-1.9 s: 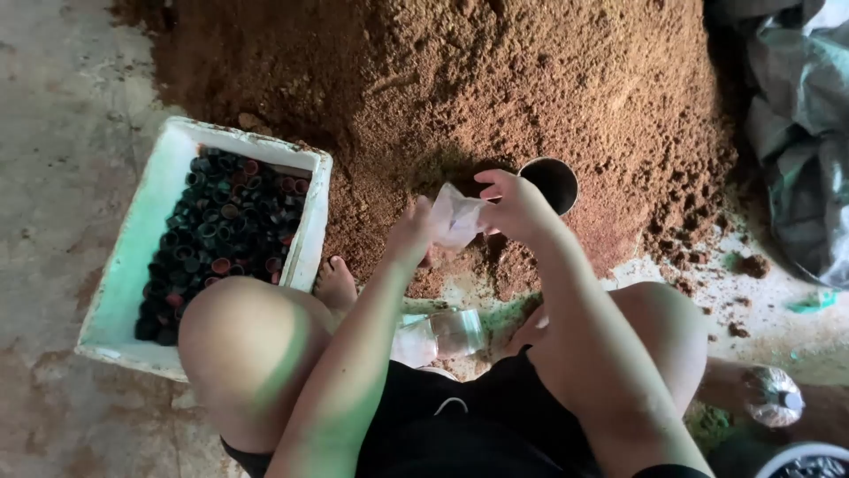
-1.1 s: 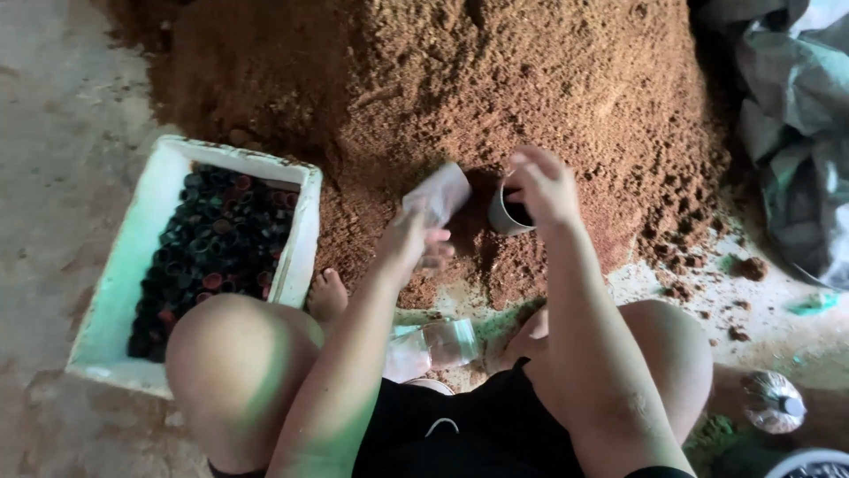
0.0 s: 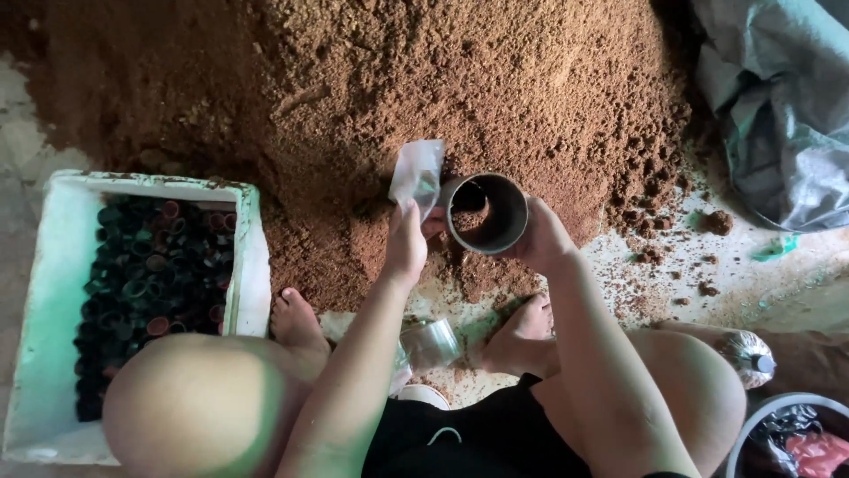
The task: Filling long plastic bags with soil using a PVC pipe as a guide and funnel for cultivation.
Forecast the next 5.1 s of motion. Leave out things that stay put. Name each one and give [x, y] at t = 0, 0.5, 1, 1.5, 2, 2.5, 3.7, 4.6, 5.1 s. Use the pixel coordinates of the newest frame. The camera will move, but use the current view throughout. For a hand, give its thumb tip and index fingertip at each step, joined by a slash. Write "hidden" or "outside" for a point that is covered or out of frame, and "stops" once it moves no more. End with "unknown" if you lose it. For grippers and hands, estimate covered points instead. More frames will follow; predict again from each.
gray PVC pipe: [486, 214] [447, 217] [392, 260] [414, 275] [427, 294] [415, 263] [424, 247] [368, 277] [337, 272]
long clear plastic bag: [417, 177] [373, 187] [314, 225] [321, 209] [302, 190] [309, 185] [319, 205] [281, 180] [255, 138]
left hand: [414, 193]/[428, 187] [380, 197]/[380, 192] [327, 247]/[331, 235] [323, 234]/[330, 221] [318, 231]/[306, 215] [342, 229]/[331, 203] [357, 257]/[345, 230] [360, 274]/[322, 205] [306, 238]/[246, 201]
right hand: [522, 186]/[494, 201] [483, 224]/[472, 190] [416, 251]/[398, 210] [449, 249]/[418, 226] [447, 267]/[417, 233] [390, 296]/[427, 200] [411, 279]/[435, 213] [372, 268]/[364, 176] [338, 237]/[362, 167]

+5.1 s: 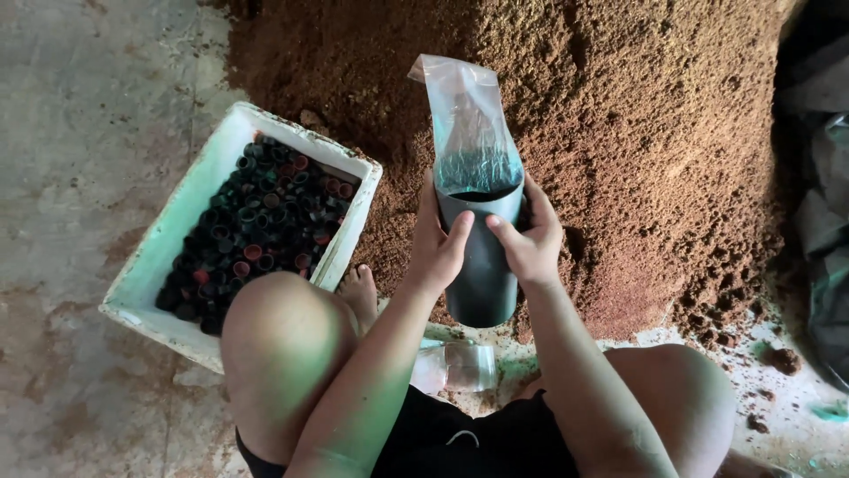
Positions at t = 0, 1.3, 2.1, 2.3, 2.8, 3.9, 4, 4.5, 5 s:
gray PVC pipe: [480, 247] [490, 255] [489, 263] [483, 257] [478, 253] [476, 266] [474, 266] [424, 256] [439, 238]
long clear plastic bag: [467, 119] [492, 133] [506, 144] [495, 138] [503, 133] [502, 151] [503, 157] [519, 270] [523, 323]
left hand: [481, 209]/[435, 163] [488, 210]/[460, 182] [491, 198]/[474, 178] [484, 193]/[452, 170] [503, 188]/[468, 167] [517, 231]/[472, 193] [521, 232]/[479, 193] [477, 310]/[491, 203] [458, 305]/[531, 224]
right hand: [485, 221]/[524, 174] [499, 222]/[528, 200] [548, 208]/[544, 192] [535, 202]/[542, 185] [526, 197]/[533, 183] [509, 211]/[531, 202] [504, 213]/[532, 201] [502, 275]/[546, 214] [485, 298]/[494, 269]

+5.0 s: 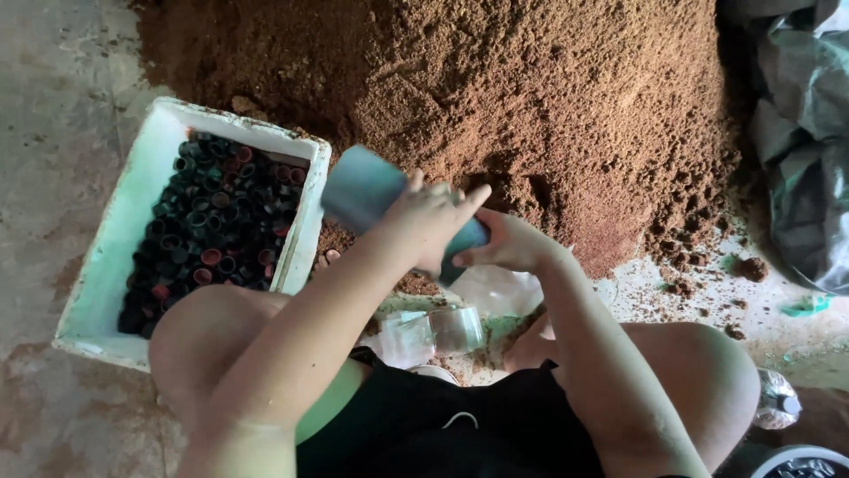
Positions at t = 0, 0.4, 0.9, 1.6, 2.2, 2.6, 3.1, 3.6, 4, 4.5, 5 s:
gray PVC pipe: [395, 211] [448, 160] [429, 241] [423, 280] [404, 261] [407, 247] [415, 223] [432, 196] [443, 182] [489, 148] [484, 141]
long clear plastic bag: [495, 284] [455, 279] [451, 323] [452, 341] [417, 335] [418, 325] [431, 307] [444, 300] [441, 297] [442, 276] [443, 247]
left hand: [425, 278]/[487, 181] [471, 232]/[431, 201] [439, 282]/[413, 290] [434, 313]/[402, 332] [411, 299]/[384, 309] [416, 291]/[387, 297] [432, 274]/[407, 279] [433, 247]/[423, 243] [461, 253]/[434, 212] [480, 235]/[438, 146] [473, 235]/[439, 148]
right hand: [453, 265]/[461, 233] [454, 224]/[457, 207] [419, 271]/[434, 261] [423, 292]/[439, 297] [403, 290]/[419, 280] [402, 278]/[415, 269] [415, 260]/[430, 242] [428, 230]/[443, 213] [428, 240]/[452, 194] [449, 239]/[480, 157] [447, 240]/[466, 164]

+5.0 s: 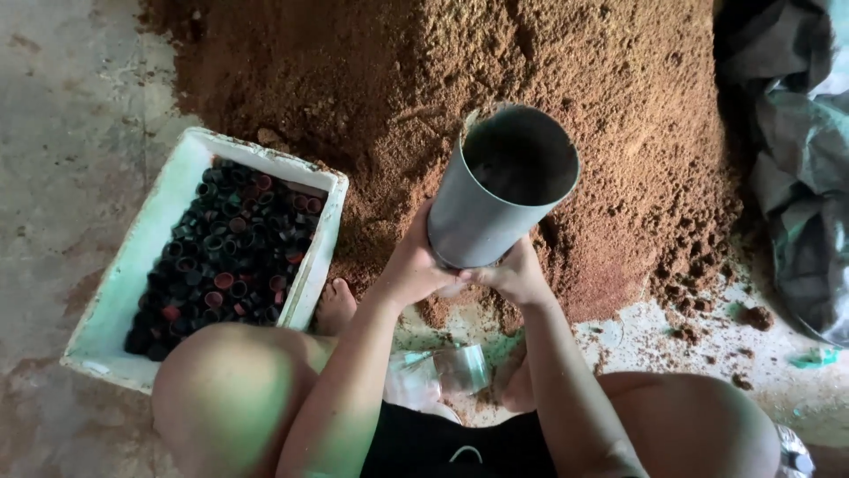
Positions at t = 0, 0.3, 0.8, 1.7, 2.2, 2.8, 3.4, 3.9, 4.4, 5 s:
gray PVC pipe: [496, 190] [489, 180] [457, 236] [440, 297] [435, 295] [431, 275] [437, 250] [443, 238] [460, 224] [499, 185]
long clear plastic bag: [454, 288] [457, 308] [459, 314] [451, 352] [447, 352] [443, 357] [442, 343] [446, 345] [453, 337] [455, 324]
left hand: [483, 278]/[452, 194] [495, 286]/[456, 210] [457, 284]/[450, 296] [443, 311]/[419, 336] [443, 321]/[410, 341] [445, 311]/[415, 332] [446, 300]/[424, 298] [454, 285]/[430, 290] [464, 275]/[441, 259] [504, 275]/[464, 200]
right hand: [458, 281]/[478, 210] [462, 273]/[499, 190] [439, 282]/[458, 272] [444, 311]/[452, 330] [438, 313]/[446, 327] [427, 310]/[438, 309] [436, 295]/[448, 267] [438, 283]/[450, 254] [449, 274]/[464, 241] [539, 233]/[515, 207]

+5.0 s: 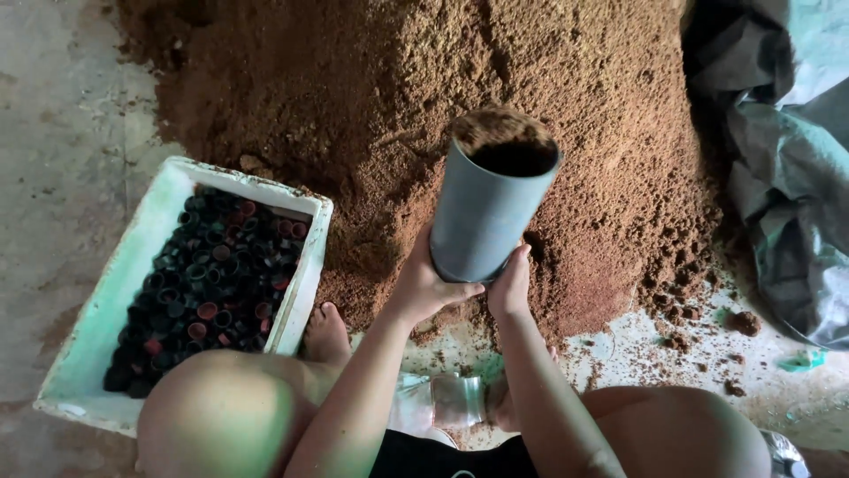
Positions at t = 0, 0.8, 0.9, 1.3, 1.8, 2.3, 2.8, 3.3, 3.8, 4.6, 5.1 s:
gray PVC pipe: [488, 199] [464, 201] [456, 204] [452, 238] [455, 305] [450, 262] [454, 240] [457, 219] [465, 226] [516, 232] [494, 225]
long clear plastic bag: [450, 341] [452, 321] [451, 317] [453, 326] [466, 373] [451, 356] [449, 345] [450, 302] [453, 299] [459, 322] [464, 341]
left hand: [498, 291]/[454, 215] [479, 263]/[446, 240] [470, 256]/[447, 251] [470, 285]/[453, 296] [472, 311]/[454, 334] [470, 287]/[436, 301] [464, 276]/[437, 270] [468, 255]/[436, 251] [484, 272]/[448, 250] [520, 332]/[479, 241] [507, 307]/[464, 245]
right hand: [531, 245]/[506, 219] [468, 287]/[473, 224] [460, 274]/[468, 234] [453, 282]/[460, 282] [477, 319]/[477, 345] [456, 289]/[455, 301] [458, 279]/[458, 271] [465, 256]/[462, 250] [465, 269]/[466, 248] [563, 254]/[521, 239] [525, 274]/[489, 239]

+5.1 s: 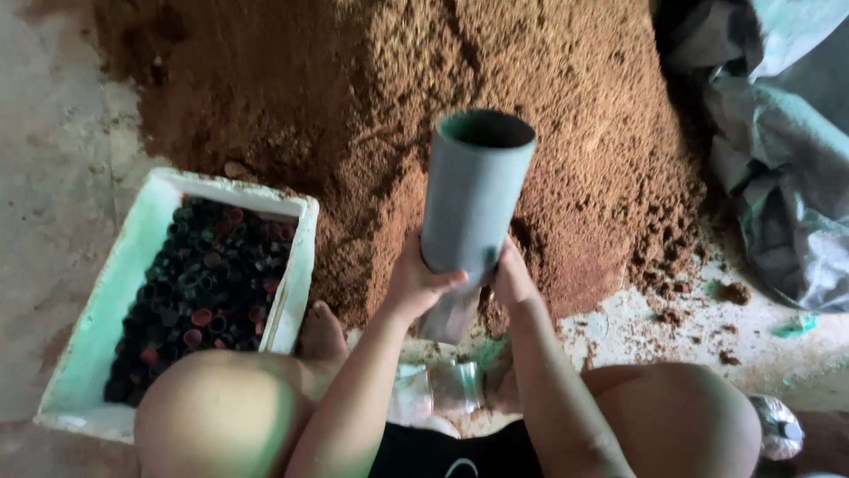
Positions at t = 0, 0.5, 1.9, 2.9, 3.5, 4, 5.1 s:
gray PVC pipe: [474, 199] [464, 201] [454, 238] [449, 199] [480, 191] [491, 196] [480, 191]
long clear plastic bag: [450, 315] [461, 319] [461, 334] [449, 298] [466, 285] [456, 287] hidden
left hand: [490, 278]/[448, 222] [470, 243]/[444, 255] [462, 267]/[444, 289] [484, 244]/[454, 233] [497, 259]/[458, 216] [489, 276]/[448, 206] [467, 262]/[436, 210]
right hand: [505, 243]/[470, 215] [464, 248]/[470, 237] [458, 276]/[460, 274] [452, 252]/[458, 222] [535, 214]/[496, 204] [540, 212]/[500, 201] [533, 212]/[488, 206]

